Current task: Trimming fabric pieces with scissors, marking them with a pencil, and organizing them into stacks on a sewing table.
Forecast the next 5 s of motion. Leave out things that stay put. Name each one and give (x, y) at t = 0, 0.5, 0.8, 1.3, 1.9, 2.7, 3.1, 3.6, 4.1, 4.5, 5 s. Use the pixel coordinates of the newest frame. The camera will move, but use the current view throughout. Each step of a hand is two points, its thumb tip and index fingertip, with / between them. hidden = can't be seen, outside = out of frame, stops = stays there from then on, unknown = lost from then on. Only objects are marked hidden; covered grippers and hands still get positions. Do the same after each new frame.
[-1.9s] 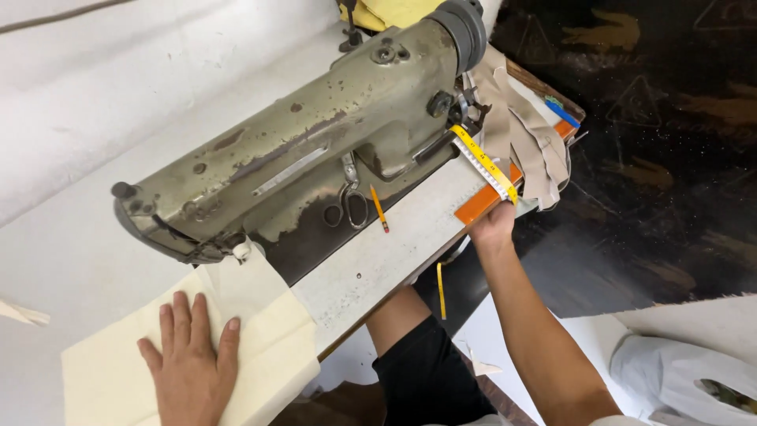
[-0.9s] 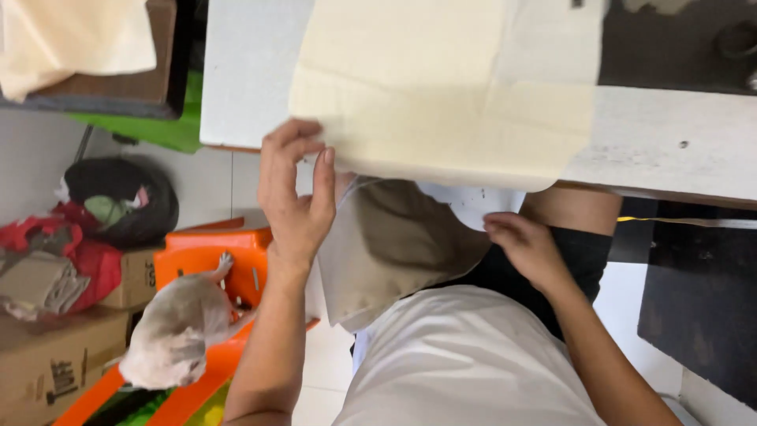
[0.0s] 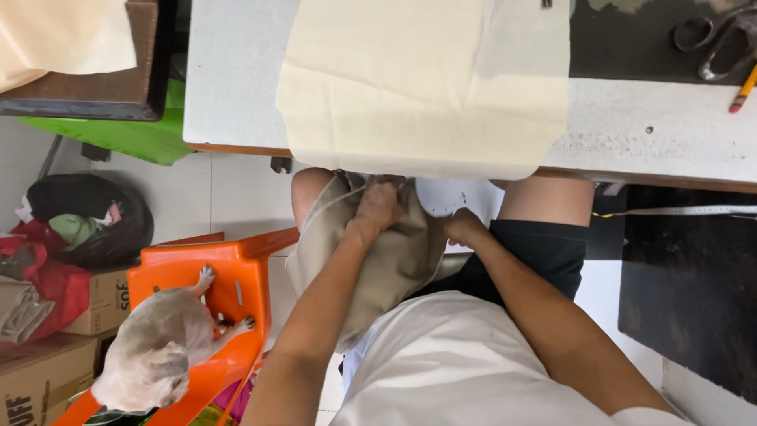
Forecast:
cream fabric piece: (426, 77) (426, 77) (426, 77) (426, 77) (426, 77) (426, 77) (426, 77) (330, 69) (323, 75) stops
large khaki trouser panel: (378, 260) (368, 252) (283, 272) (268, 78) (435, 126) (457, 122) (473, 123) (473, 128) (472, 129) (472, 131) (464, 149)
left hand: (402, 194)/(400, 195) (359, 281)/(400, 240) (224, 285)/(247, 288) unknown
right hand: (436, 229)/(446, 236) (421, 295)/(389, 296) (327, 350)/(310, 257) (433, 298)/(460, 316) (476, 224)/(461, 212) (493, 212)/(484, 217) (518, 200)/(533, 226) (511, 194)/(505, 178) (500, 194)/(489, 187) (500, 194)/(499, 214) (483, 208)/(477, 195)

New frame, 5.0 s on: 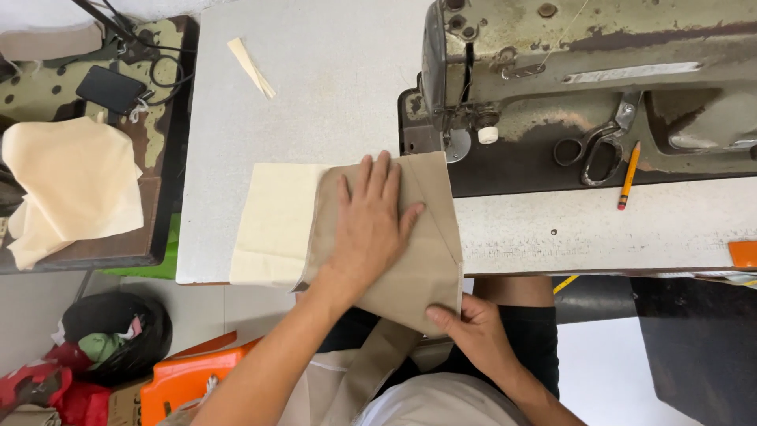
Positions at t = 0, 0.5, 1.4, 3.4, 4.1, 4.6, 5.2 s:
cream fabric piece: (277, 222) (260, 174) (281, 212) (284, 191) stops
large khaki trouser panel: (396, 266) (364, 280) (388, 276) (371, 225) stops
narrow khaki fabric strip: hidden hidden hidden outside (505, 305) (473, 286) (452, 280)
metal tailor's scissors: (606, 137) (606, 137) (606, 137) (606, 137) (606, 137) (606, 137) (614, 117)
left hand: (415, 194)/(397, 166) (407, 155)/(383, 105) (447, 250)/(422, 174) (433, 269)/(457, 276) (497, 253)/(513, 253) (439, 232)/(461, 211) (457, 258)/(459, 235)
right hand: (430, 310)/(427, 296) outside/(382, 423) (465, 168)/(469, 151) outside (539, 309)/(503, 257) (466, 315)/(453, 313) (575, 147)/(596, 133)

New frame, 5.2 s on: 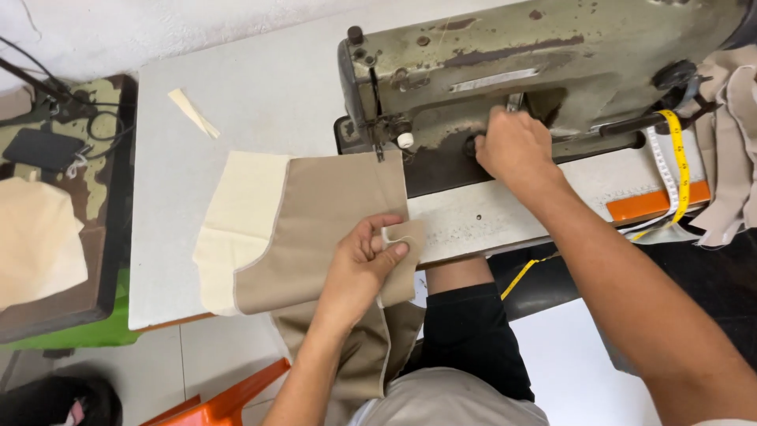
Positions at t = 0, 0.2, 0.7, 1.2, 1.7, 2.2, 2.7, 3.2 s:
narrow khaki fabric strip: (402, 263) (391, 264) (415, 253) (451, 265) (468, 296) (489, 337) (382, 228) (369, 225)
metal tailor's scissors: (509, 118) (495, 129) (513, 305) (492, 317) (571, 329) (492, 179) (530, 185) (530, 185)
left hand: (403, 242)/(402, 224) (389, 237)/(394, 235) (406, 237)/(406, 253) (443, 247)/(447, 258) (510, 313)/(518, 320) (483, 322)/(499, 319) (358, 170)/(357, 164) (354, 182)/(354, 181)
right hand: (484, 144)/(498, 132) (486, 151)/(496, 132) (505, 342)/(509, 358) (474, 366)/(509, 369) (544, 365)/(558, 370) (492, 219)/(516, 221) (424, 159)/(440, 158) (374, 242)/(382, 190)

